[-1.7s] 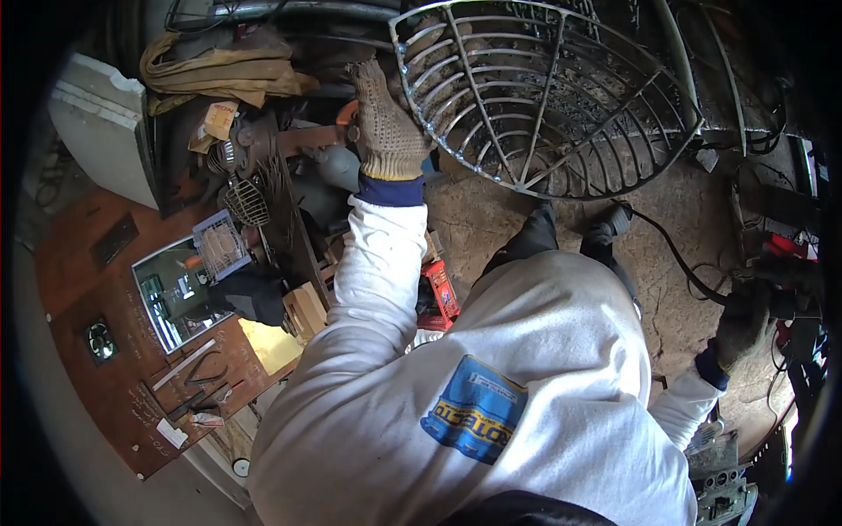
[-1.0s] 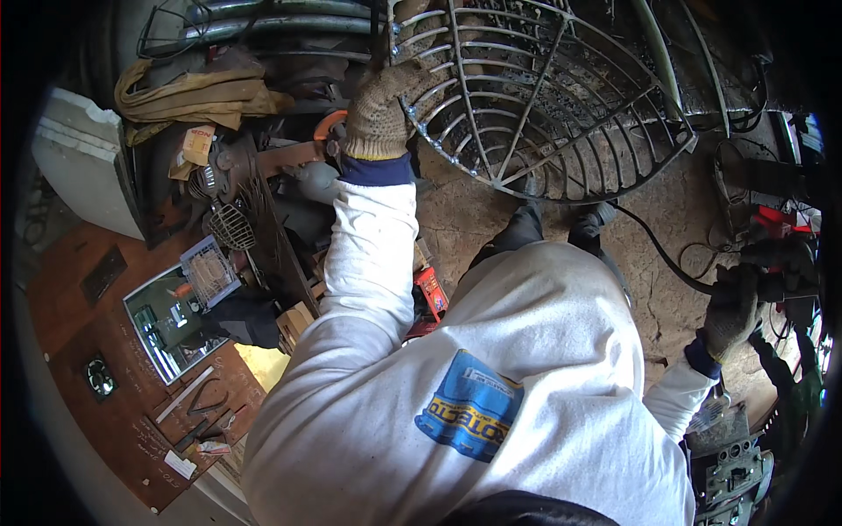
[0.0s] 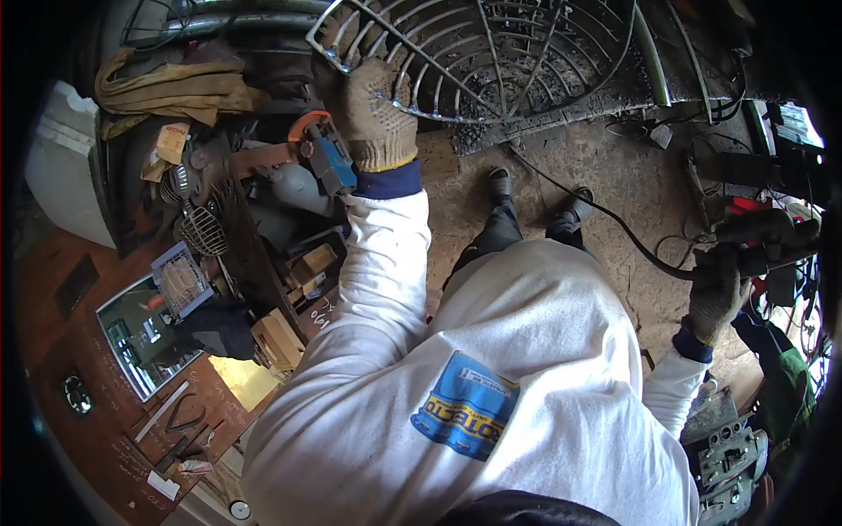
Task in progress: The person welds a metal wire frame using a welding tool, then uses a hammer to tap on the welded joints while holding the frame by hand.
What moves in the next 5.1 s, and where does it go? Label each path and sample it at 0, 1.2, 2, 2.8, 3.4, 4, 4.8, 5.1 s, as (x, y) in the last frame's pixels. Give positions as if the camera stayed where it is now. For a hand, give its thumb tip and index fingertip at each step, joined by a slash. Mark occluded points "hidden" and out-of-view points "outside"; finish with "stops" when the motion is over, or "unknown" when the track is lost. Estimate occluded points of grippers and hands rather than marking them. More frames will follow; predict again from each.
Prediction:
curved metal wire frame: (480, 53) (553, 56) (576, 69) (587, 67) (587, 69) (587, 72) (579, 68) (572, 69)
welding electrode holder with rod and cable: (756, 243) (716, 255) (598, 205) (598, 204) (593, 204) (594, 202) (619, 191) (618, 190)
left hand: (363, 61)/(345, 33) (435, 37)/outside (478, 68)/(473, 26) (493, 70)/(494, 28) (499, 75)/(502, 34) (498, 82)/(500, 40) (475, 76)/(471, 33) (454, 75)/(449, 29)
right hand: (727, 258)/(722, 244) (688, 272)/(694, 256) (590, 249)/(600, 219) (591, 246)/(601, 216) (587, 246)/(596, 213) (589, 243)/(596, 208) (610, 238)/(624, 198) (618, 237)/(631, 199)

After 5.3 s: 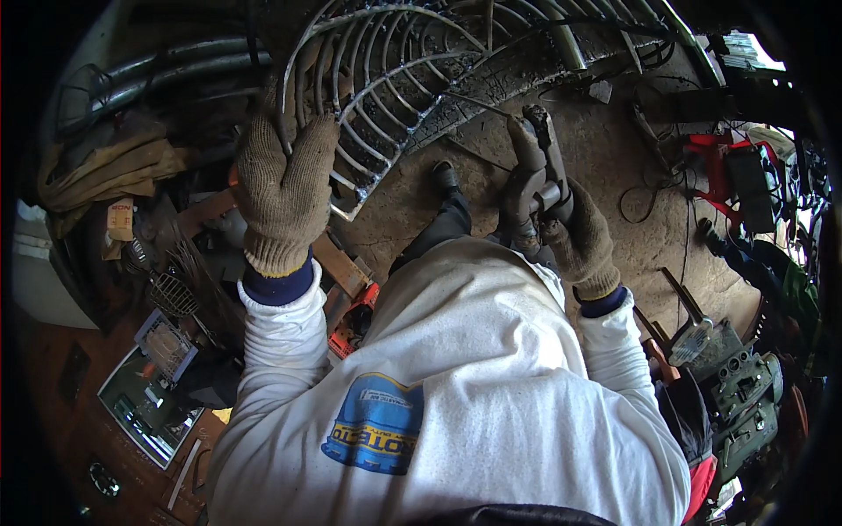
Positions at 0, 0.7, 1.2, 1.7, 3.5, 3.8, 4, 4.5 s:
curved metal wire frame: (453, 63) (452, 65) (462, 62) (463, 58) (461, 63) (464, 64) (468, 62) (487, 56)
left hand: (323, 118)/(302, 70) (330, 120)/(307, 77) (340, 116)/(323, 75) (340, 119)/(322, 78) (342, 120)/(314, 77) (350, 122)/(332, 79) (354, 127)/(344, 79) (337, 135)/(332, 99)

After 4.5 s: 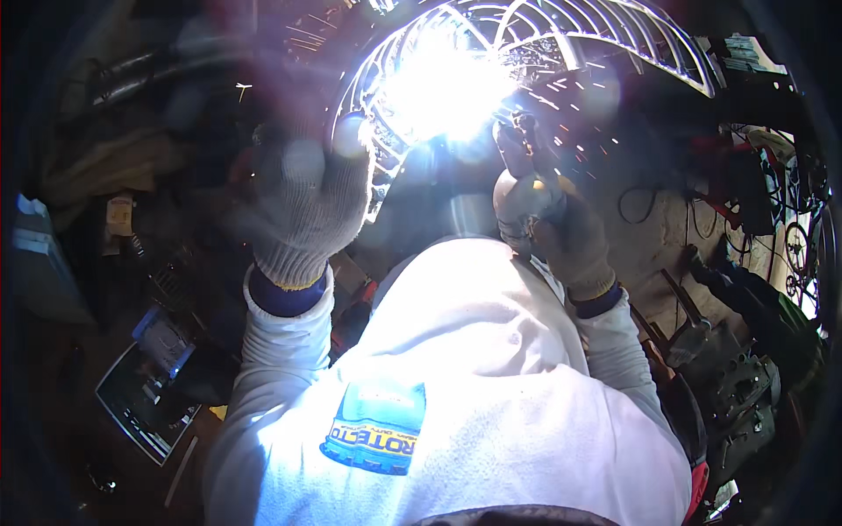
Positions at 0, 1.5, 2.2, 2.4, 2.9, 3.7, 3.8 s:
curved metal wire frame: (484, 50) (482, 48) (467, 59) (464, 59) (469, 50) (425, 60) (425, 62)
left hand: (337, 127)/(332, 92) (343, 143)/(343, 120) (351, 119)/(326, 76) (350, 122)/(329, 74) (345, 147)/(328, 115) (304, 95)/(290, 56) (303, 95)/(290, 53)
right hand: (535, 221)/(534, 176) (530, 219)/(512, 187) (530, 227)/(552, 173) (529, 228)/(551, 174) (532, 219)/(520, 195) (534, 215)/(549, 166) (532, 214)/(547, 166)

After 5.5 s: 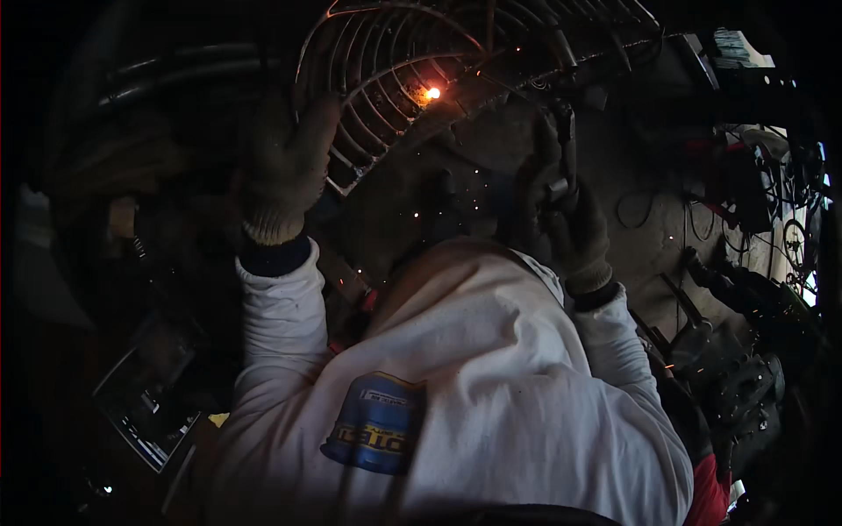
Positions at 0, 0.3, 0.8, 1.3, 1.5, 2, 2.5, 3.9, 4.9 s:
curved metal wire frame: (447, 59) (451, 58) (487, 48) (420, 56) (398, 50) (394, 50) (410, 57) (417, 66) (448, 54)
welding electrode holder with rod and cable: (549, 168) (540, 170) (560, 175) (608, 193) (620, 188) (625, 186) stops
left hand: (328, 98)/(321, 84) (334, 86)/(333, 55) (372, 83)/(380, 29) (296, 96)/(282, 35) (253, 108)/(237, 50) (239, 115)/(233, 58) (256, 110)/(233, 40) (305, 95)/(292, 43) (356, 72)/(340, 18)
right hand: (550, 212)/(561, 173) (542, 218)/(558, 173) (559, 219)/(573, 183) (600, 226)/(611, 195) (610, 221)/(622, 192) (616, 216)/(624, 190) (616, 214)/(622, 191) stops

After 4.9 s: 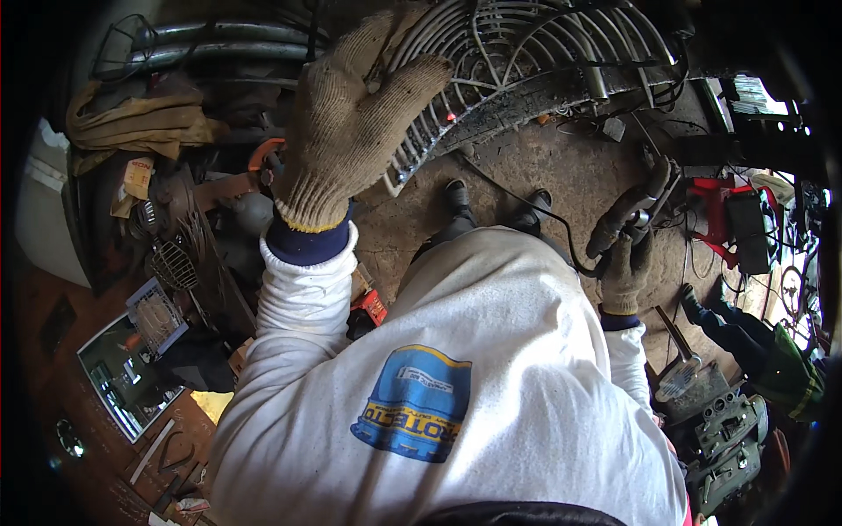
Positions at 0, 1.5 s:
curved metal wire frame: (507, 72) (541, 49)
welding electrode holder with rod and cable: (634, 208) (780, 195)
left hand: (426, 71)/(416, 20) (454, 74)/(464, 33)
right hand: (620, 235)/(625, 217) (773, 203)/(772, 196)

